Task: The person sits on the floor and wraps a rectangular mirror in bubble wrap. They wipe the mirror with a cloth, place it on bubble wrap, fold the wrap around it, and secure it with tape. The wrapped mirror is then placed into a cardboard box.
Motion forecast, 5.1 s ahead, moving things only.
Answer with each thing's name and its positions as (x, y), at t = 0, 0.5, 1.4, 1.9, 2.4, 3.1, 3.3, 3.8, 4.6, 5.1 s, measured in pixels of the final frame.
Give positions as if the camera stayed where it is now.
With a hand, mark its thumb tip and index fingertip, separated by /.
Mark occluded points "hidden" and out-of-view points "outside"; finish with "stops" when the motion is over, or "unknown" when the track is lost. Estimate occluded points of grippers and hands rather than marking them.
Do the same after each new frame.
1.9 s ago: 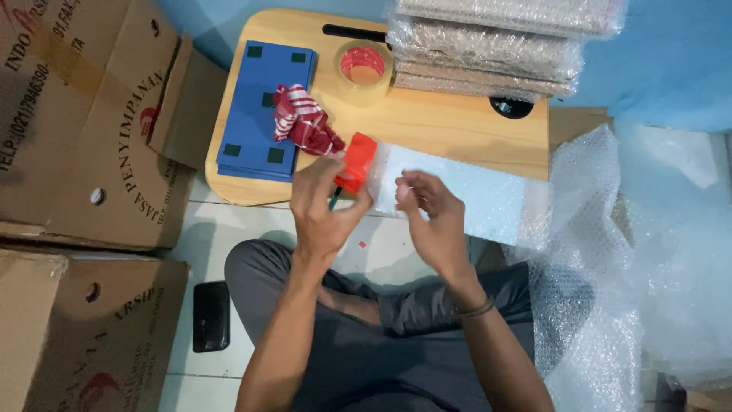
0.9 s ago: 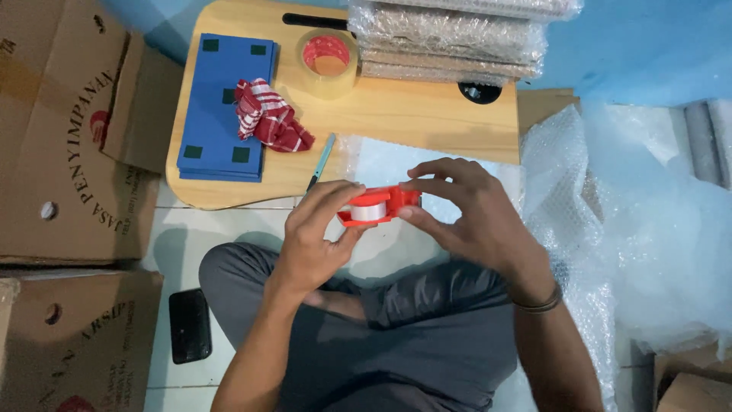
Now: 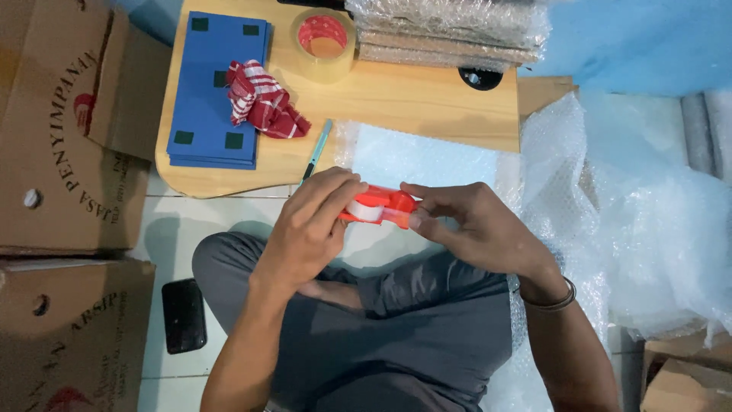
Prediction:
red tape dispenser: (379, 206) (380, 207) (377, 218) (277, 134) (288, 135) stops
bubble-wrapped rectangular mirror: (426, 164) (426, 164) (426, 164) (426, 164) (426, 164) (438, 158) (437, 159) (440, 159) (441, 167) (443, 176)
left hand: (356, 201)/(367, 183) (355, 207)/(366, 181) (373, 227)/(361, 188) (287, 155)/(254, 132) (317, 149)/(264, 122) (370, 191)/(397, 192) (369, 191)/(398, 187) (382, 196)/(399, 189) (387, 189)/(402, 186) (395, 195)/(402, 198)
right hand: (415, 219)/(420, 235) (424, 225)/(433, 231) (434, 216)/(449, 230) (435, 221)/(433, 213) (395, 225)/(397, 214) (385, 206)/(387, 201) (386, 205)/(386, 201) (387, 200)/(386, 199) (393, 202)/(389, 208) (392, 205)/(395, 204)

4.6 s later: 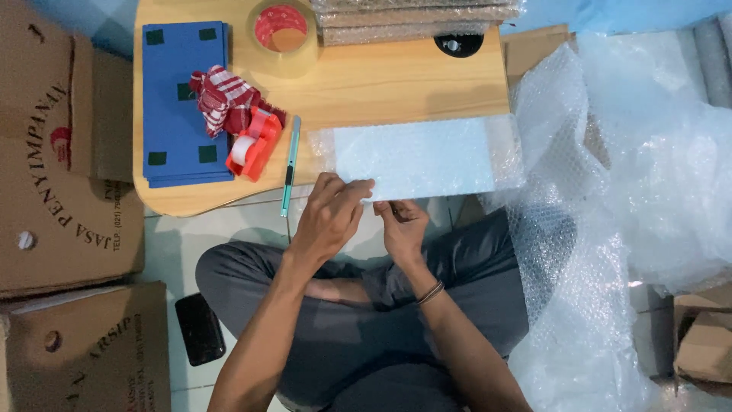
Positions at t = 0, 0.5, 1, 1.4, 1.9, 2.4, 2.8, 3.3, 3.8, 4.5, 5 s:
bubble-wrapped rectangular mirror: (414, 159) (420, 169) (420, 172) (399, 157) (393, 153) (397, 155) (417, 183) (443, 155) (424, 168) (409, 184) (401, 189)
left hand: (362, 190)/(376, 186) (369, 196)/(376, 199) (366, 199)/(377, 194) (356, 185)/(355, 197) (355, 199)/(351, 194) (417, 200)/(416, 172) (437, 231)/(441, 206) (448, 181)/(451, 146) (472, 119)/(475, 99) (446, 106)/(454, 116) (444, 136)/(442, 118)
right hand: (380, 197)/(378, 204) (381, 200)/(385, 199) (381, 207)/(390, 196) (455, 224)/(448, 223) (502, 174)/(518, 175) (507, 187)/(505, 193) (493, 193)/(492, 202) (515, 146)/(522, 151) (487, 143)/(499, 154) (468, 150)/(471, 140) (473, 142)/(464, 139)

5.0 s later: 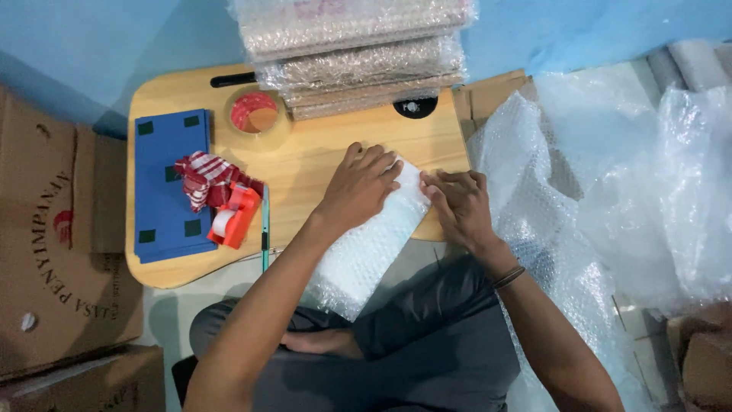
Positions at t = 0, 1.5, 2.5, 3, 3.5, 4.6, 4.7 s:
red tape dispenser: (234, 216) (244, 209) (414, 147) (418, 164) (425, 166) stops
left hand: (400, 185)/(399, 169) (251, 232)/(224, 208) (418, 165)/(408, 136) (423, 179)/(423, 145) (419, 182)/(428, 151) stops
right hand: (427, 189)/(421, 185) (414, 202)/(399, 188) (426, 201)/(427, 193) (444, 152)/(450, 149) (437, 164)/(448, 165) (432, 181)/(442, 165) (438, 175)/(443, 171)

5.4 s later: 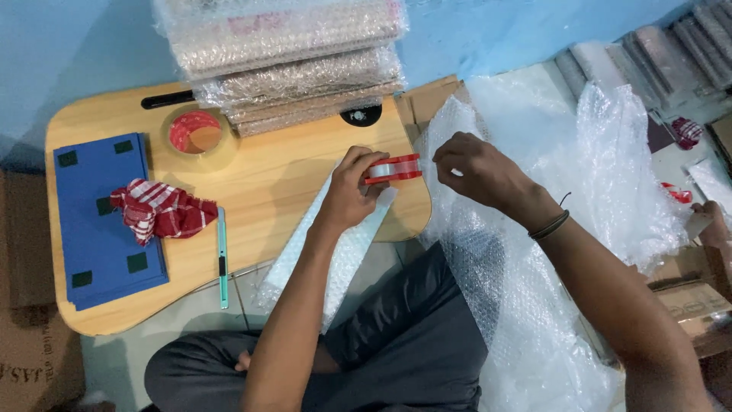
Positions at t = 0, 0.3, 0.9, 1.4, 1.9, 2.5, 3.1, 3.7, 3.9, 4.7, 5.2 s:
red tape dispenser: (392, 169) (394, 171) (397, 173) (396, 174) (398, 172) (395, 170) (355, 138) (291, 164) (291, 153) stops
left hand: (386, 181)/(390, 154) (379, 185)/(393, 156) (384, 188)/(396, 160) (387, 185)/(396, 158) (391, 181)/(398, 157) (396, 180)/(396, 155) (355, 152)/(344, 134) (300, 186)/(273, 155) (326, 181)/(286, 147) (352, 146)/(352, 151) (362, 203)/(358, 203)
right hand: (432, 172)/(443, 173) (441, 180)/(449, 176) (437, 174)/(436, 157) (439, 171)/(444, 171) (425, 175)/(436, 179) (443, 163)/(453, 170) (373, 194)/(411, 159) (374, 192)/(404, 159) (373, 193)/(404, 159) (378, 194)/(401, 158) (381, 195)/(385, 175)

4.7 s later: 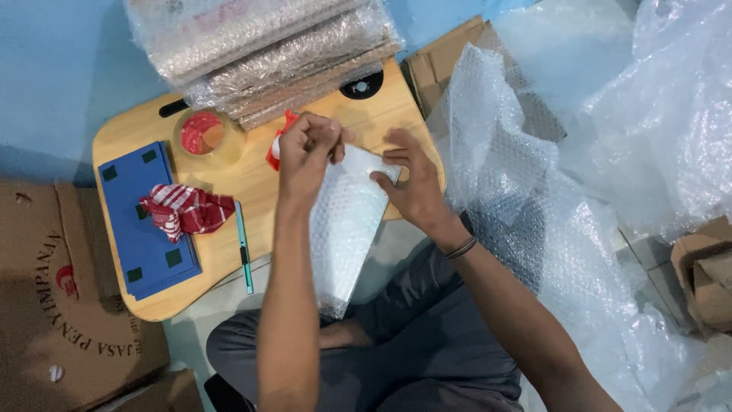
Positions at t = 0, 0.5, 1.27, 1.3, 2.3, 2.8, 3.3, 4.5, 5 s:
bubble-wrapped rectangular mirror: (347, 227) (346, 228) (340, 222) (340, 222) (343, 226) (341, 229) (328, 230) (331, 225) (320, 228)
left hand: (337, 127)/(337, 132) (361, 184)/(359, 184) (354, 182)/(345, 193) (355, 181)/(345, 192) (348, 183)/(327, 185) (344, 188)/(331, 200) (298, 206)/(291, 225) (286, 255)/(289, 268) (278, 257)/(281, 259)
right hand: (373, 174)/(393, 134) (376, 174)/(378, 154) (377, 171)/(367, 161) (377, 171)/(367, 161) (370, 166)/(373, 148) (369, 167)/(374, 145) (364, 168)/(374, 148) (271, 226)/(266, 202) (268, 222)/(261, 205)

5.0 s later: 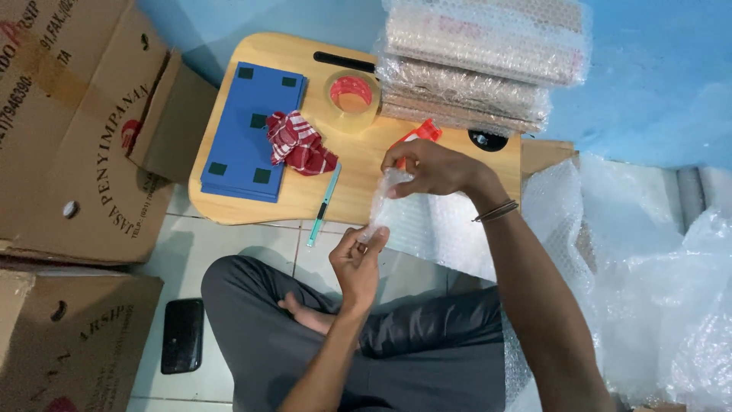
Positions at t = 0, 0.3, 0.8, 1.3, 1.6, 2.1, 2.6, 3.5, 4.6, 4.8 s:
red tape dispenser: (419, 136) (419, 136) (419, 136) (419, 136) (419, 136) (419, 136) (422, 133) (434, 145) (444, 155) (444, 157)
bubble-wrapped rectangular mirror: (437, 225) (440, 225) (455, 235) (455, 240) (458, 238) (460, 247) stops
left hand: (381, 228)/(380, 231) (383, 219)/(379, 209) (393, 217)/(398, 211) (401, 219)/(401, 212) (411, 228)/(405, 222) (415, 227)/(408, 220) (432, 148)/(409, 115) (433, 155)/(435, 129) (429, 160)/(444, 135) (434, 158)/(445, 137)
right hand: (391, 195)/(387, 177) (398, 185)/(393, 173) (400, 194)/(407, 182) (407, 187)/(405, 168) (411, 188)/(407, 183) (407, 205)/(416, 183) (408, 205)/(420, 184) (464, 139)/(465, 138) (482, 153)/(485, 163) (478, 155)/(485, 165)

